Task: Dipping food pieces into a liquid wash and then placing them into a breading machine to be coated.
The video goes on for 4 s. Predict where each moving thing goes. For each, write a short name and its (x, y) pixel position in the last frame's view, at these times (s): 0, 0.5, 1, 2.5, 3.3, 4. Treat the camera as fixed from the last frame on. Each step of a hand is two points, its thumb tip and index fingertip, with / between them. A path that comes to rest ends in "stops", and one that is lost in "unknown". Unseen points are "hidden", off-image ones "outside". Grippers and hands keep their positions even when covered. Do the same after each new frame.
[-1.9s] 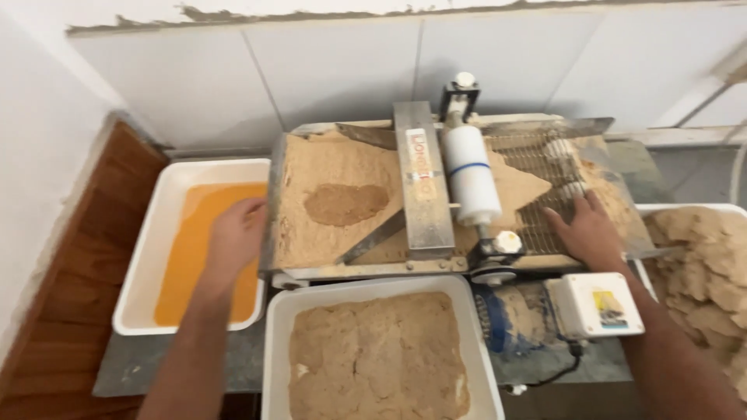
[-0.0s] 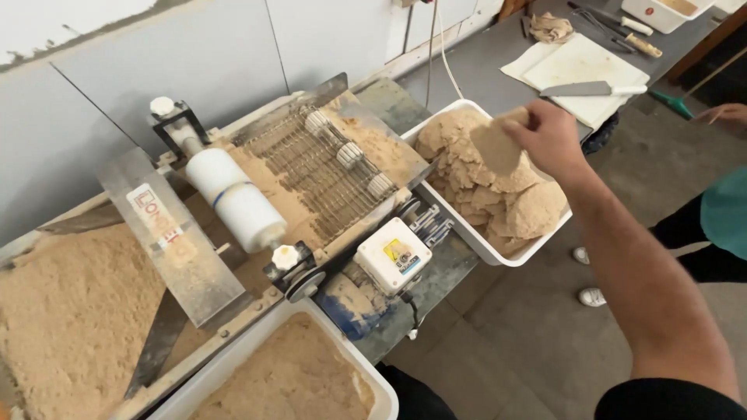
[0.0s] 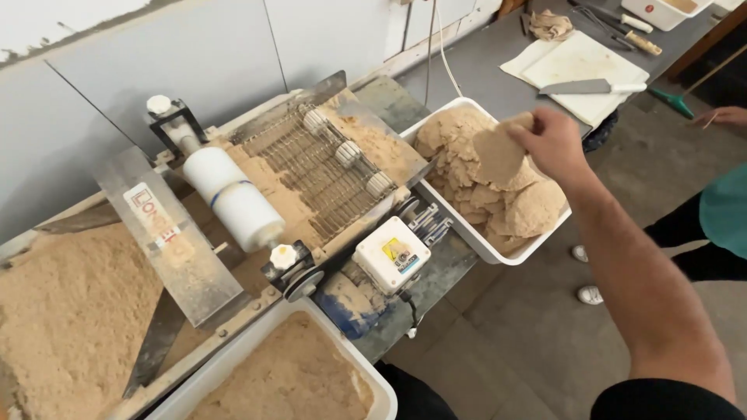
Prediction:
breaded cutlet: (500, 149) (507, 171) hidden hidden hidden hidden
breaded cutlet: (287, 191) (287, 191) (287, 191) (102, 220) (41, 363) (41, 363)
right hand: (508, 132)/(523, 132) (521, 152)/(537, 138) (420, 162)/(434, 136) (107, 176)/(116, 168) (78, 262)/(76, 247) (342, 143)/(345, 135)

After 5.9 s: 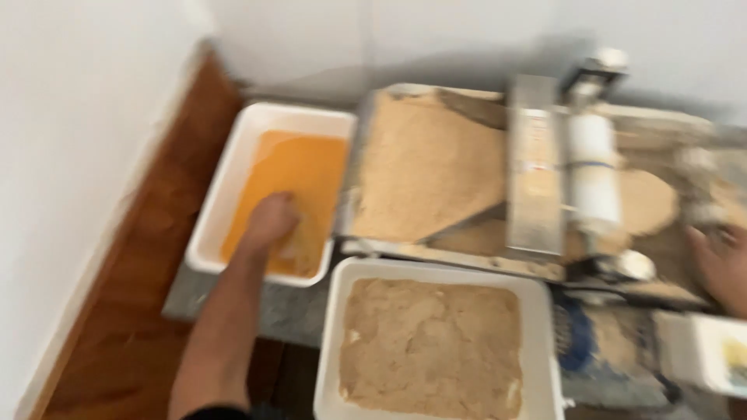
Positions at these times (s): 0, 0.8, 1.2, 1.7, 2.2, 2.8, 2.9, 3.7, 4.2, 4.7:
breaded cutlet: (643, 201) (674, 208) (708, 189) (515, 116) (460, 173) stops
breaded cutlet: (298, 243) (292, 168) (294, 201) (277, 211) (250, 206) (245, 221) (249, 224) (261, 222) (295, 139) (415, 180)
left hand: (292, 218)/(290, 195) (268, 173)/(266, 166) (303, 239)/(306, 236) (275, 196)/(267, 202) (247, 189)/(243, 192) (234, 192)/(240, 183) (235, 198)/(244, 186) (236, 189)/(239, 177) (282, 121)/(281, 103) (369, 158)/(363, 133)
right hand: (687, 229)/(704, 226) (715, 196)/(720, 216) outside (521, 91)/(526, 93) (471, 127)/(474, 121) outside (691, 244)/(734, 229) (670, 227)/(712, 215) (682, 228)/(713, 220) (690, 227)/(716, 223)

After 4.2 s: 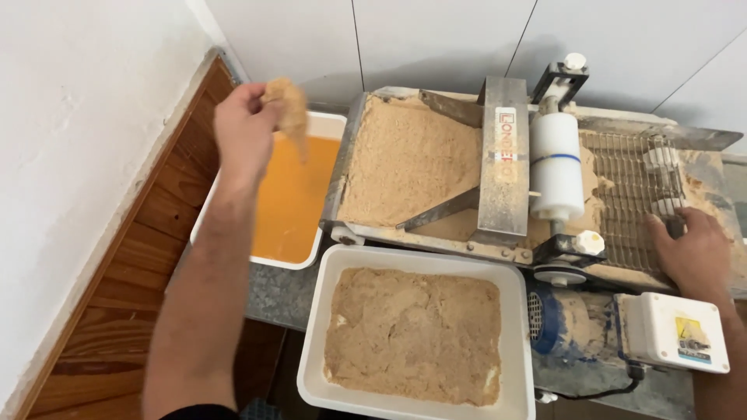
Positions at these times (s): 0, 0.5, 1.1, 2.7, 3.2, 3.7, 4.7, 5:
breaded cutlet: (453, 174) (453, 174) (453, 174) outside outside hidden hidden hidden
breaded cutlet: (288, 113) (400, 166) (648, 199) (648, 199) (648, 199) (648, 199) (674, 199) (686, 184)
left hand: (280, 105)/(281, 89) (360, 146)/(355, 125) (320, 184)/(323, 171) unknown
right hand: (652, 217)/(682, 211) (657, 215)/(684, 213) (661, 210)/(679, 231) outside outside outside (705, 198)/(716, 204) (711, 162)/(733, 159)

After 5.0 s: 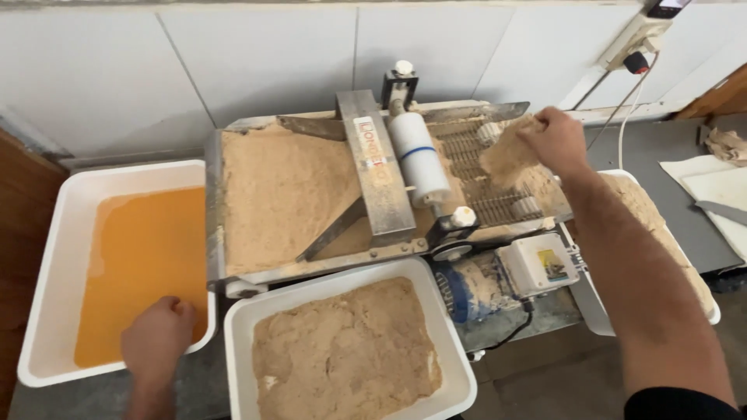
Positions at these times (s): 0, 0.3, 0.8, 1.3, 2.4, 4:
breaded cutlet: (510, 152) (441, 113) (289, 166) (289, 207) stops
left hand: (178, 309)/(180, 319) (176, 307)/(178, 314) (184, 301)/(175, 299) (184, 303)/(176, 300) (388, 336)/(397, 331) (188, 300)/(177, 307)
right hand: (519, 131)/(531, 125) (458, 80)/(474, 79) (282, 153)/(289, 138) (350, 143)/(361, 130) (501, 183)/(512, 177) (502, 184)/(509, 184)

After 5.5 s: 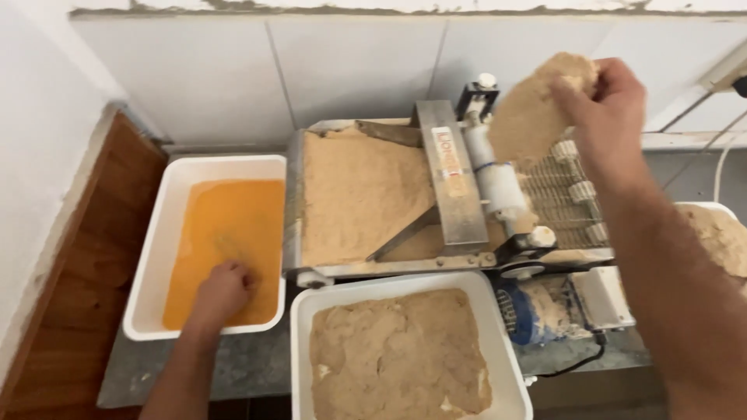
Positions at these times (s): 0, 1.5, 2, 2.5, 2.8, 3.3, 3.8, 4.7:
breaded cutlet: (537, 107) (530, 189) (530, 189) (530, 189) (530, 189) (530, 189) (530, 189) (579, 185)
long narrow breaded cutlet: (233, 251) (212, 243) (224, 252) (225, 189) (330, 177) (362, 202) (390, 196) (390, 196)
left hand: (246, 288)/(249, 284) (193, 226)/(190, 227) (197, 234)/(196, 234) (207, 170)/(205, 173) (291, 166)/(286, 163) (322, 207)/(331, 199) (261, 266)/(254, 252) (259, 278)/(246, 265)

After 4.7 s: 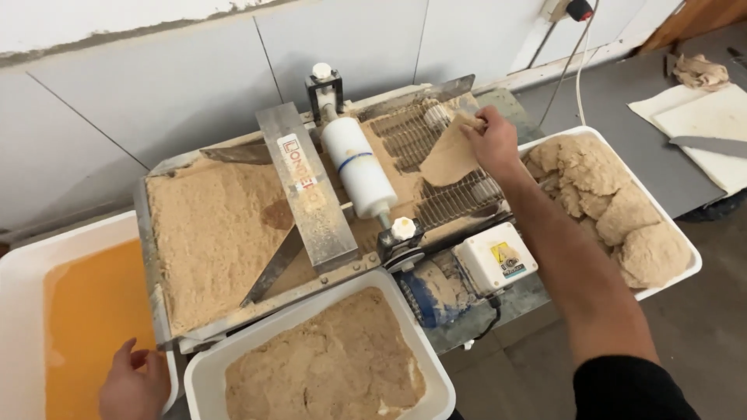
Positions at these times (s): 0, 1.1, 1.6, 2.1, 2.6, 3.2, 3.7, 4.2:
breaded cutlet: (452, 152) (646, 196) (626, 207) (626, 207) (626, 207) hidden hidden hidden
long narrow breaded cutlet: (278, 215) (278, 215) (278, 215) (436, 159) (447, 146) (292, 138) (219, 248) (262, 228)
right hand: (465, 126)/(476, 126) (675, 175)/(685, 183) (605, 171)/(634, 161) (460, 155)/(478, 165) (462, 124)/(473, 124) (287, 102)/(300, 95) (178, 254)/(178, 229) (389, 133)/(396, 124)

